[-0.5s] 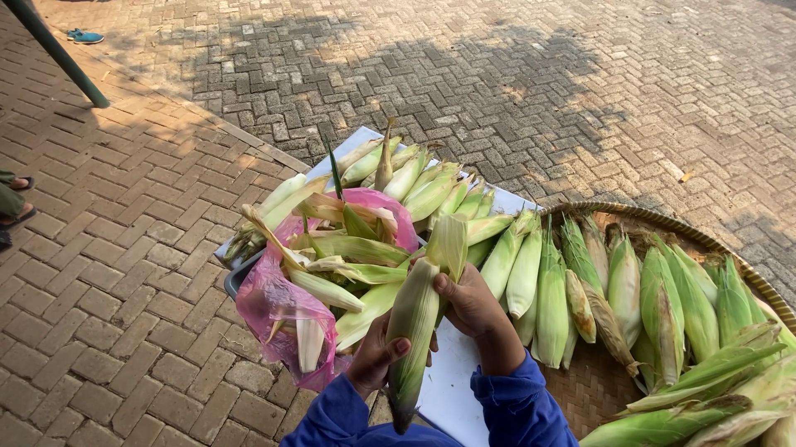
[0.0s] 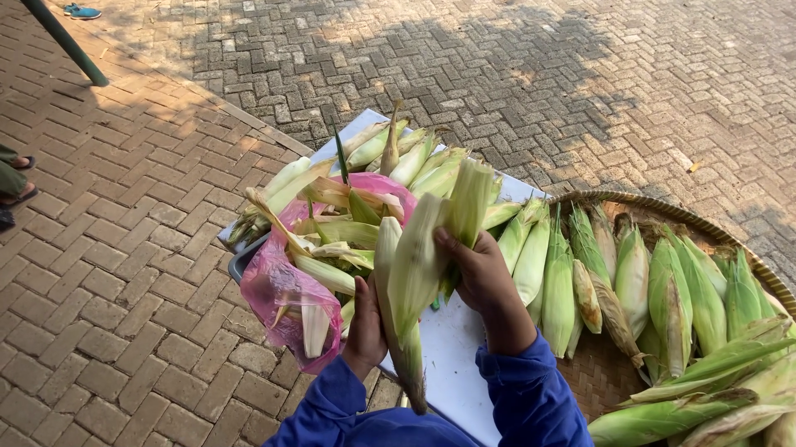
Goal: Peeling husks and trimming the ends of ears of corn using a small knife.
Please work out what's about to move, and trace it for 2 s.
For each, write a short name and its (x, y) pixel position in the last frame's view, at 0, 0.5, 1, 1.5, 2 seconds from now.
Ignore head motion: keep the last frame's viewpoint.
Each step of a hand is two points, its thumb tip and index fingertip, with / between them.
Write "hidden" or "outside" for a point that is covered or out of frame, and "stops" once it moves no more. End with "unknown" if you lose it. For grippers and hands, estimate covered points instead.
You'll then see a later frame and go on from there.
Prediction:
pale green ear of corn: (400, 304) (335, 293) (369, 305) stops
green corn husk leaf: (448, 230) (358, 241) (325, 241) stops
left hand: (364, 279)/(405, 278) (306, 288)/(337, 270) (353, 295)/(352, 262) (354, 289)/(355, 263) (336, 285)/(364, 266)
right hand: (443, 234)/(433, 229) (352, 262)/(354, 222) (378, 234)/(375, 232) (384, 222)/(385, 215) (378, 221)/(376, 208)

